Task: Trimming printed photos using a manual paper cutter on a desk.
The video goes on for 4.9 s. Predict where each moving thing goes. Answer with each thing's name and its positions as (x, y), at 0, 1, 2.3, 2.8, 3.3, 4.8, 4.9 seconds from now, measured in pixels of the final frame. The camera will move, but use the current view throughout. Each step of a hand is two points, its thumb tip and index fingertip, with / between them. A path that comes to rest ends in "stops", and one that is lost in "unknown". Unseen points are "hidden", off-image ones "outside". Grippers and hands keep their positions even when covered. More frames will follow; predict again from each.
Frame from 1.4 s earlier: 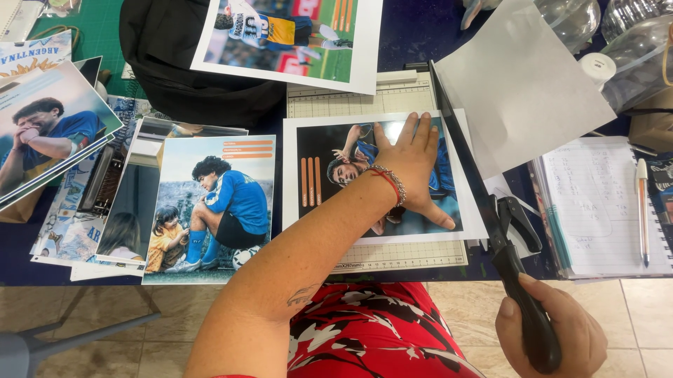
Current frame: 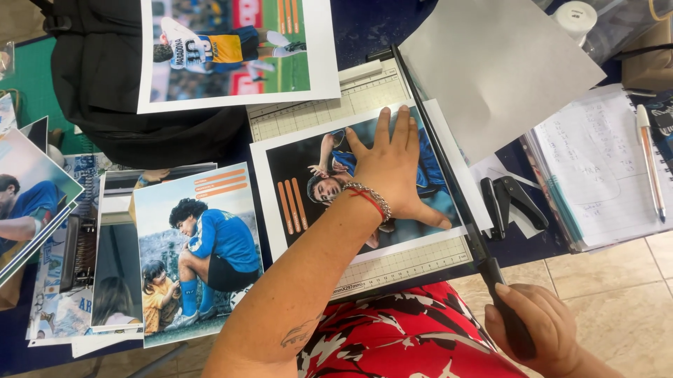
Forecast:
photo of footballer in blue and yellow Quilmes jersey: (363, 187) (338, 257) (369, 200) stops
black paper cutter blade arm with handle: (469, 220) (495, 231) (499, 228) (494, 225) (490, 225) (484, 225) (485, 225)
left hand: (449, 231)/(413, 121) (347, 276)/(343, 228) (444, 222)/(414, 131) (442, 219)/(414, 128) (442, 217)/(413, 128) (444, 231)/(412, 130) (444, 231)/(411, 130)
right hand: (490, 309)/(503, 289) (515, 291)/(530, 270) (522, 291)/(537, 269) (518, 294)/(532, 270) (517, 293)/(529, 273) (514, 298)/(527, 278) (515, 299)/(528, 278)

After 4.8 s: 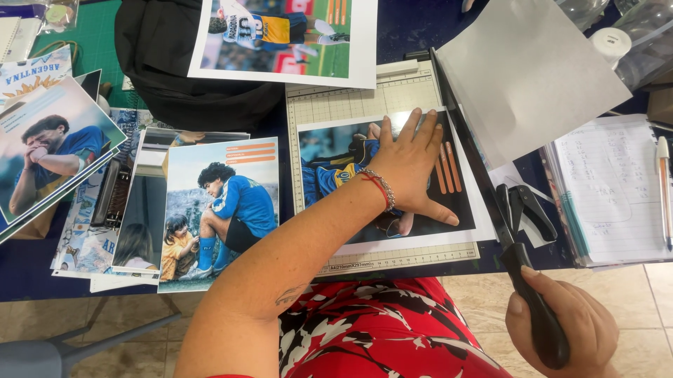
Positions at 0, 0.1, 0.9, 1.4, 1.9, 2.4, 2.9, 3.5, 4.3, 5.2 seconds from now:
photo of footballer in blue and yellow Quilmes jersey: (387, 183) (387, 183) (387, 183) (386, 182) (385, 181) (385, 182) (383, 213) (408, 202) (405, 183) (404, 177)
black paper cutter blade arm with handle: (500, 220) (500, 221) (495, 218) (489, 218) (484, 216) (479, 211) (505, 221) (533, 205) (521, 211) (517, 210)
left hand: (458, 225)/(440, 127) (458, 226)/(440, 127) (459, 229)/(449, 129) (458, 228)/(450, 129) (457, 228)/(450, 129) (458, 228)/(451, 129) (434, 203)/(397, 133) (387, 210)/(401, 181) (461, 193)/(444, 114) (460, 188)/(443, 110)
right hand: (519, 292)/(534, 274) (519, 292)/(535, 274) (509, 300)/(525, 279) (499, 305)/(516, 282) (492, 305)/(507, 282) (482, 303)/(494, 282) (512, 297)/(532, 266) (552, 270)/(570, 229) (542, 285)/(556, 251) (535, 289)/(551, 258)

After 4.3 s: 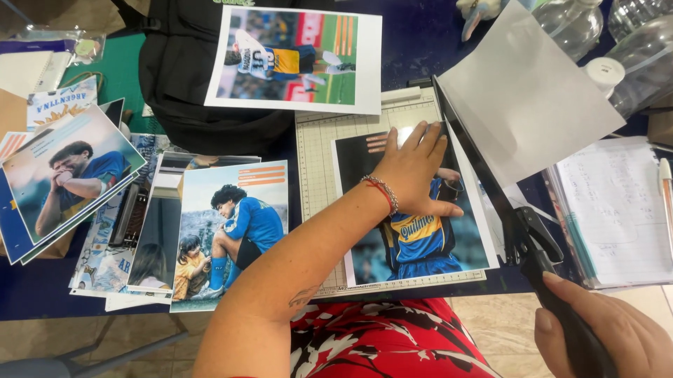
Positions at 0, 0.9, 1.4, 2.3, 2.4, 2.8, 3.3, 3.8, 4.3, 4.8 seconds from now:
black paper cutter blade arm with handle: (519, 236) (516, 235) (515, 236) (515, 236) (515, 237) (515, 237) (515, 235) (505, 239) (490, 237) (482, 231)
left hand: (463, 216)/(445, 140) (462, 211)/(444, 136) (462, 211)/(443, 136) (459, 225)/(443, 136) stops
right hand: (543, 310)/(555, 277) (537, 314)/(551, 283) (538, 312)/(550, 285) (541, 313)/(551, 287) (540, 315)/(552, 287) (538, 316)/(551, 285) (538, 316)/(552, 286) (526, 319)/(540, 295) (502, 333)/(516, 307) (488, 331)/(501, 306)

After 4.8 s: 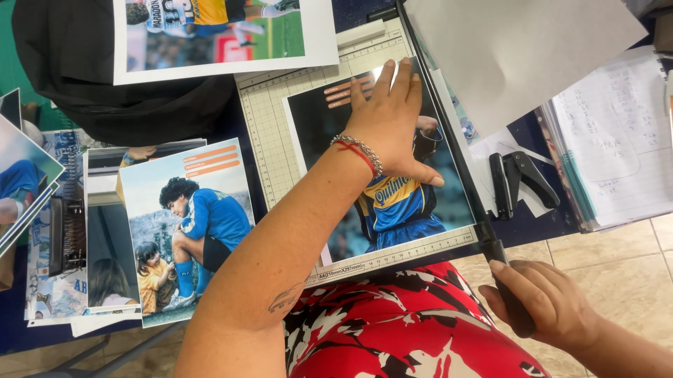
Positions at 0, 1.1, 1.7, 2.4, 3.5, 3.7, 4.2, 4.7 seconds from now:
photo of footballer in blue and yellow Quilmes jersey: (379, 163) (369, 190) (379, 197) (387, 158) (386, 155) stops
black paper cutter blade arm with handle: (471, 187) (514, 202) (533, 199) (513, 190) (511, 189) (511, 190) stops
left hand: (441, 188)/(417, 79) (361, 272)/(354, 225) (437, 195)/(397, 109) (441, 170)/(417, 73) (441, 166)/(417, 68) (441, 166)/(417, 69) (450, 182)/(419, 84) (450, 186)/(419, 85)
right hand: (484, 292)/(497, 268) (527, 274)/(550, 239) (554, 267)/(565, 228) (542, 273)/(547, 228) (545, 273)/(550, 237) (546, 273)/(551, 237) (544, 276)/(556, 240) (546, 277)/(559, 244)

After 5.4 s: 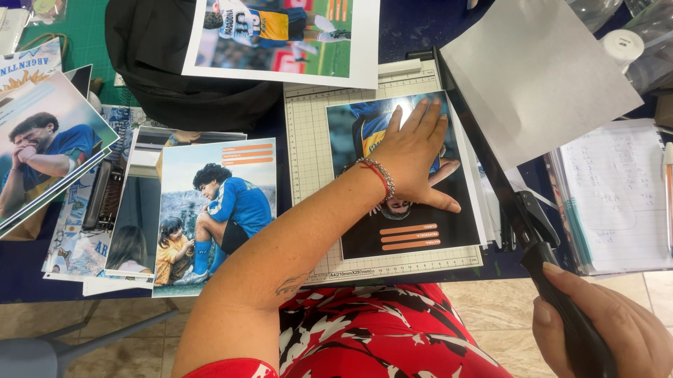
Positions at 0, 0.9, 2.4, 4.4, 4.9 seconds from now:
photo of footballer in blue and yellow Quilmes jersey: (402, 175) (400, 176) (399, 177) (101, 335) (206, 224)
black paper cutter blade arm with handle: (522, 220) (501, 224) (488, 220) hidden hidden
left hand: (460, 213)/(444, 119) (458, 215)/(446, 112) (457, 217)/(446, 112) outside (293, 127)/(287, 114)
right hand: (544, 299)/(556, 270) (515, 307)/(534, 281) (495, 315)/(511, 292) unknown

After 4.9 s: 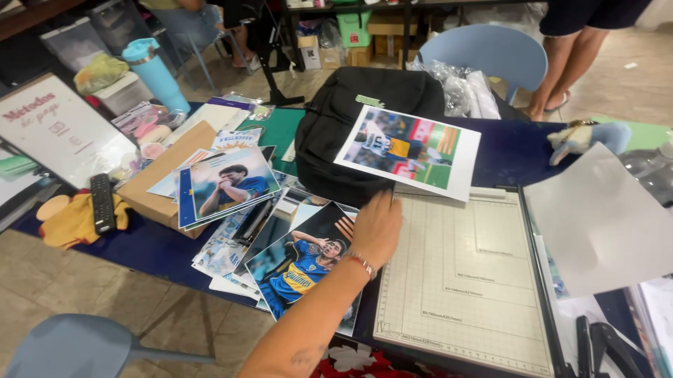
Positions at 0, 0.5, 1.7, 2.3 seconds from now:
photo of footballer in white number 10 shirt: (410, 151) (413, 145) (475, 270) (474, 267)
black paper cutter blade arm with handle: hidden (573, 324) (618, 319) (595, 334)
left hand: (400, 210)/(398, 200) (408, 179)/(424, 165) (539, 308)/(525, 249) (542, 312)/(527, 233)

